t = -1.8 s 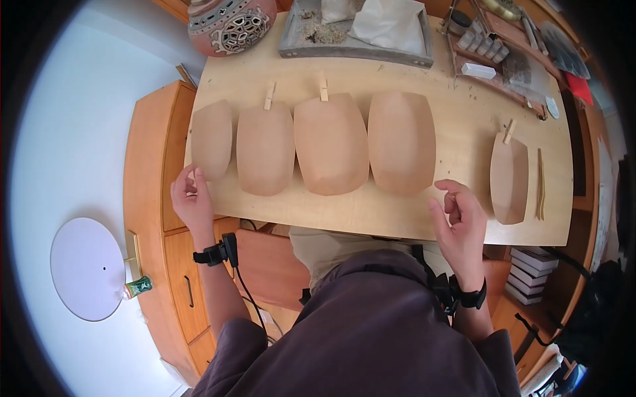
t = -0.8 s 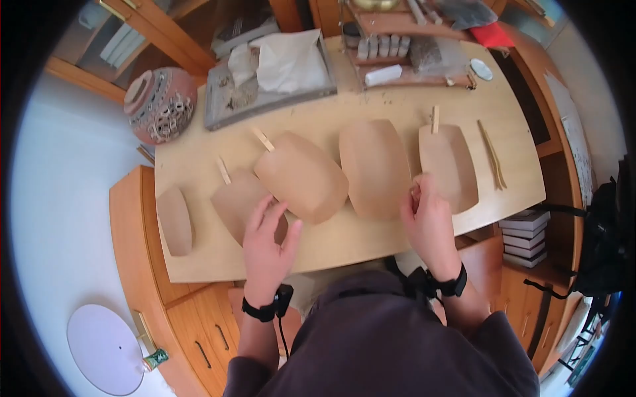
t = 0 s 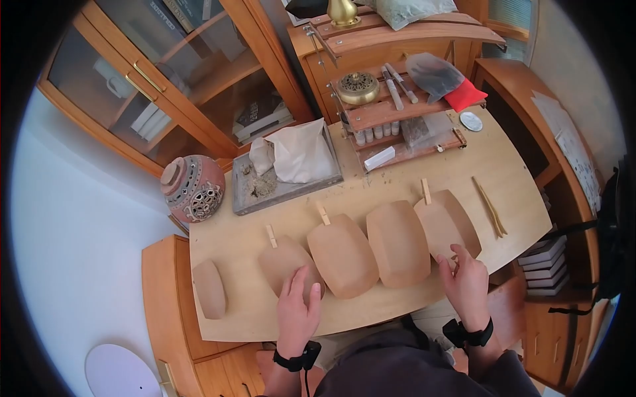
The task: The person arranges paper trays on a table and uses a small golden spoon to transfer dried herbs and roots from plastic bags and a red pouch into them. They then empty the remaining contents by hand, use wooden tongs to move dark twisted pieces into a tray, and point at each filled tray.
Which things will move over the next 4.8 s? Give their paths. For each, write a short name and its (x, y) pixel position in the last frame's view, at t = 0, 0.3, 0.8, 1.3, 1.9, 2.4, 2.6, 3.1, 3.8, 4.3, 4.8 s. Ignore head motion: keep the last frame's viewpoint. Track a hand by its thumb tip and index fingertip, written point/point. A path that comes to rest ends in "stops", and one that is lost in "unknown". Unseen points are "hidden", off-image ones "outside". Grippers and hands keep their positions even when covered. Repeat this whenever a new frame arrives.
small thin golden spoon: (444, 259) (437, 259) (381, 291) (307, 305) (367, 270) (431, 253) (450, 244) (409, 259) (327, 291) (309, 298) (376, 268)
left hand: (316, 284)/(307, 267) (314, 288)/(304, 272) (304, 302)/(302, 298) (284, 302)/(265, 288) (307, 294)/(300, 281) (325, 296)/(321, 283) (313, 297)/(311, 286) (304, 300)/(303, 292) (272, 306)/(276, 303) (263, 311)/(271, 308) (267, 306)/(274, 303)
right hand: (443, 259)/(453, 250) (433, 262)/(441, 256) (388, 284)/(385, 283) (313, 305)/(313, 302) (371, 275)/(368, 273) (438, 260)/(431, 259) (457, 249)/(452, 248) (415, 267)/(413, 267) (332, 303)/(333, 300) (318, 303)/(316, 299) (384, 276)/(381, 275)

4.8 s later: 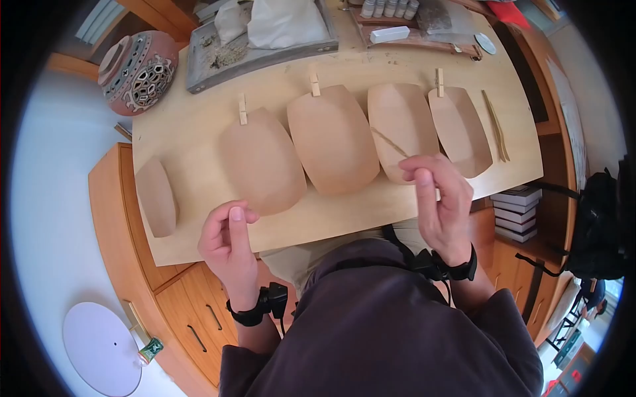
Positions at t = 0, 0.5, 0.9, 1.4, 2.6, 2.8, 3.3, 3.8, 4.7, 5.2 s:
small thin golden spoon: (399, 152) (462, 152) (473, 151) (420, 163) (274, 211) (329, 176) (420, 155) (475, 148) (413, 167) (314, 181)
left hand: (233, 208)/(243, 203) (252, 199)/(260, 194) (265, 196)/(271, 192) (256, 206)/(262, 201) (226, 222)/(230, 217) (227, 212)/(216, 200) (252, 203)/(226, 183) (267, 207)/(241, 180) (264, 209)/(237, 183) (262, 213)/(236, 187)
right hand: (411, 165)/(405, 163) (475, 164)/(464, 163) (483, 162)/(475, 160) (427, 178)/(425, 180) (287, 216)/(285, 207) (335, 196)/(335, 191) (436, 169)/(429, 167) (488, 162)/(480, 160) (422, 180)/(418, 178) (330, 199)/(328, 192)

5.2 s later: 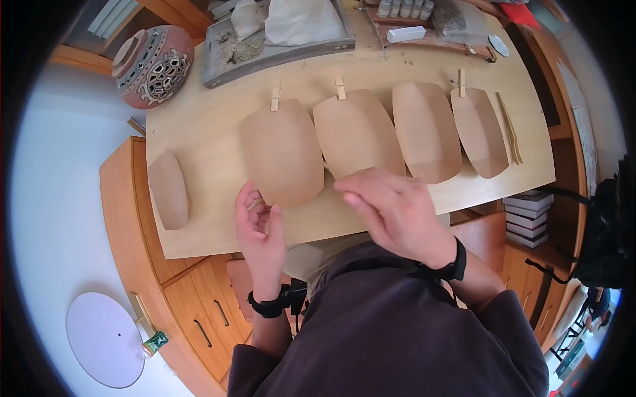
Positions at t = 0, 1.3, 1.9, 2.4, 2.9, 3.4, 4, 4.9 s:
brown paper tray with clothespin: (281, 153) (281, 153) (281, 153) (281, 153) (282, 154) (271, 159) (271, 159) (344, 139)
brown paper tray with clothespin: (359, 138) (359, 138) (359, 138) (359, 138) (359, 138) (359, 138) (359, 138) (418, 123)
plain brown paper tray: (426, 132) (426, 132) (426, 132) (426, 132) (427, 134) (348, 137) (195, 170) (216, 174)
small thin golden spoon: (333, 176) (446, 151) (459, 153) hidden hidden hidden hidden hidden
left hand: (277, 208)/(252, 181) (276, 198)/(249, 177) (277, 196)/(248, 174) (293, 183)/(275, 159) (266, 197)/(250, 180) (300, 223)/(297, 214) (198, 221)/(210, 237) (202, 215)/(211, 234)
right hand: (349, 194)/(347, 187) (459, 166)/(453, 165) (472, 166)/(467, 165) (492, 172)/(484, 191) (455, 164)/(451, 190) (406, 180)/(404, 207) (323, 207)/(323, 192) (389, 185)/(391, 179)

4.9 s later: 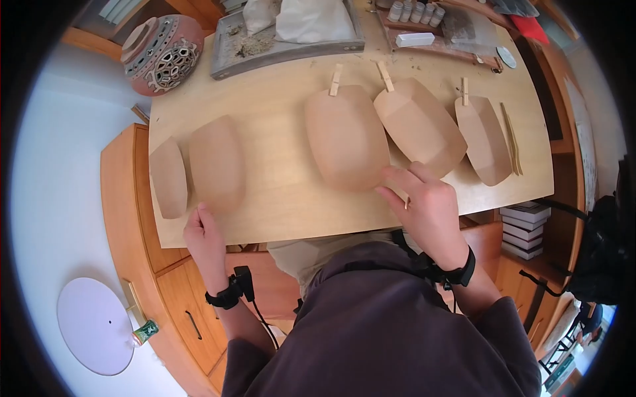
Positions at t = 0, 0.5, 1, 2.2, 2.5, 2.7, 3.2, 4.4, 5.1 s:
small thin golden spoon: hidden (423, 195) hidden (450, 156) (410, 168) (382, 176) (445, 152) (376, 173) (494, 156)
left hand: (201, 205)/(208, 225) (307, 191)/(297, 182) (341, 191)/(331, 169) (329, 194)/(323, 175) (329, 196)/(319, 173) (328, 197)/(317, 171) (329, 198)/(317, 170) stops
right hand: (388, 186)/(391, 181) (447, 168)/(417, 181) (447, 164)/(434, 172) (456, 170)/(454, 172) (428, 180)/(426, 179) (380, 196)/(384, 191) (457, 174)/(450, 172) (375, 201)/(378, 194) (499, 169)/(494, 166)

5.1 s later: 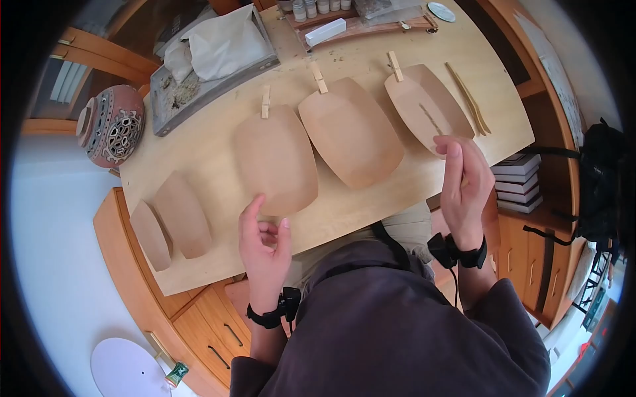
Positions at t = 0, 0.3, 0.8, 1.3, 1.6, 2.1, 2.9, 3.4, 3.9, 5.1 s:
small thin golden spoon: (437, 129) (437, 133) (389, 157) (329, 187) (366, 162) (445, 132) (326, 182) (320, 181) (410, 141) (356, 166)
left hand: (281, 221)/(259, 195) (284, 223)/(263, 198) (285, 225)/(258, 197) (273, 224)/(251, 198) (309, 213)/(302, 187) (315, 203)/(309, 177) (253, 224)/(251, 216) (250, 230)/(249, 223) (257, 225)/(256, 218) (262, 226)/(259, 218)
right hand: (446, 142)/(441, 141) (448, 151)/(442, 151) (357, 201)/(360, 196) (335, 208)/(337, 203) (372, 176)/(371, 177) (454, 142)/(448, 142) (338, 209)/(336, 202) (330, 208)/(331, 201) (427, 163)/(416, 157) (365, 190)/(367, 189)

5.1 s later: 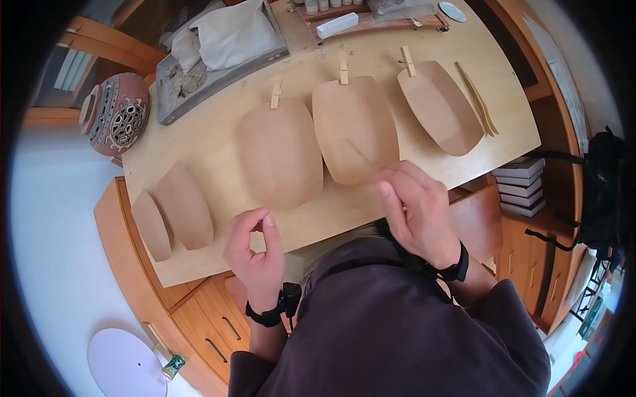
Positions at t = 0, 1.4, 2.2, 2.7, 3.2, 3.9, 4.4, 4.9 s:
brown paper tray with clothespin: (280, 153) (223, 177) stops
brown paper tray with clothespin: (356, 130) (356, 130) (357, 129) (353, 130) (351, 130) (337, 132) stops
small thin golden spoon: (366, 159) (354, 169) (434, 138) (418, 152) (405, 157) (388, 165) (410, 140) (442, 141)
left hand: (266, 217)/(264, 209) (239, 227)/(230, 213) (347, 198)/(344, 168) (349, 191)/(345, 168) (350, 191)/(346, 174) (337, 193)/(331, 174) (336, 194)/(330, 168) (334, 193)/(328, 168)
right hand: (374, 184)/(376, 183) (367, 186)/(360, 183) (446, 151)/(436, 147) (424, 163)/(418, 161) (413, 170)/(410, 167) (397, 179)/(394, 174) (425, 166)/(421, 162) (448, 157)/(443, 154)

